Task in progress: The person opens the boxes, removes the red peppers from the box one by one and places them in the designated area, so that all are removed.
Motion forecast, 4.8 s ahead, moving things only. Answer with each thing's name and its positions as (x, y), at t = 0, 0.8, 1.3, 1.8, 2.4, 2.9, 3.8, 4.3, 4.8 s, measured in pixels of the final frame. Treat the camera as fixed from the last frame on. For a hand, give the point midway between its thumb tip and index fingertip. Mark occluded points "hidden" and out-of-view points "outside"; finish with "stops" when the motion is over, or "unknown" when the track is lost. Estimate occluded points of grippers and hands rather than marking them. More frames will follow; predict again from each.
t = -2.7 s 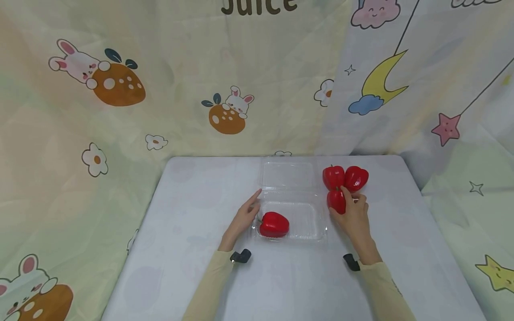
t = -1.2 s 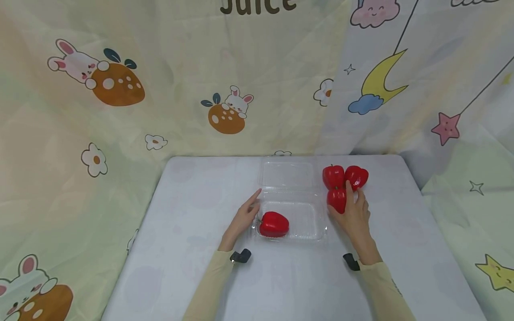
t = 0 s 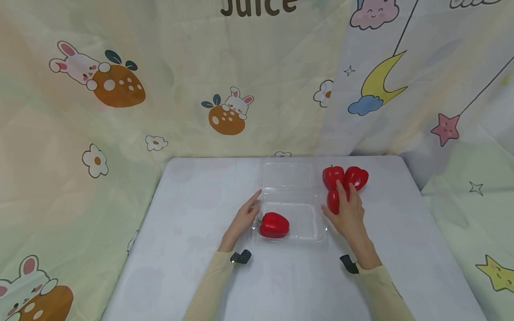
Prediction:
right hand: (335, 197) (324, 199) (315, 202) (305, 207) (290, 213) (282, 217) (272, 226) stops

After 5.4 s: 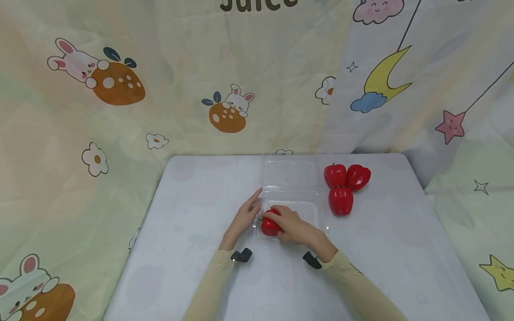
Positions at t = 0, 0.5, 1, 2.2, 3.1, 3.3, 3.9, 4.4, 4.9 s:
red bell pepper: (275, 222) (276, 221) (276, 220) (278, 219) (285, 217) (286, 216) (293, 215) (297, 213) (302, 211)
right hand: (272, 229) (272, 229) (273, 227) (277, 227) (285, 226) (286, 225) (292, 223) (297, 221) (302, 220)

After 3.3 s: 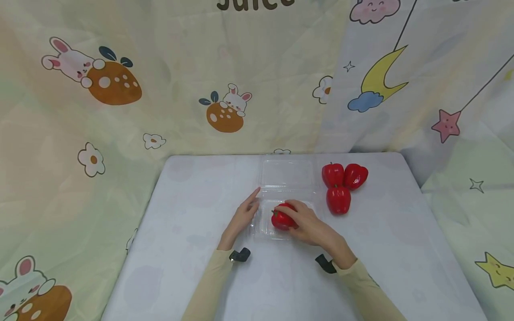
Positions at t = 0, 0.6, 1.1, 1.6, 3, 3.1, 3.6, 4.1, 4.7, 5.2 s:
red bell pepper: (284, 216) (291, 214) (295, 213) (300, 211) (314, 207) (315, 207) (319, 207) (324, 206) (332, 206) (339, 205)
right hand: (284, 225) (290, 222) (295, 220) (300, 219) (316, 214) (317, 214) (322, 214) (328, 213) (336, 212) (343, 210)

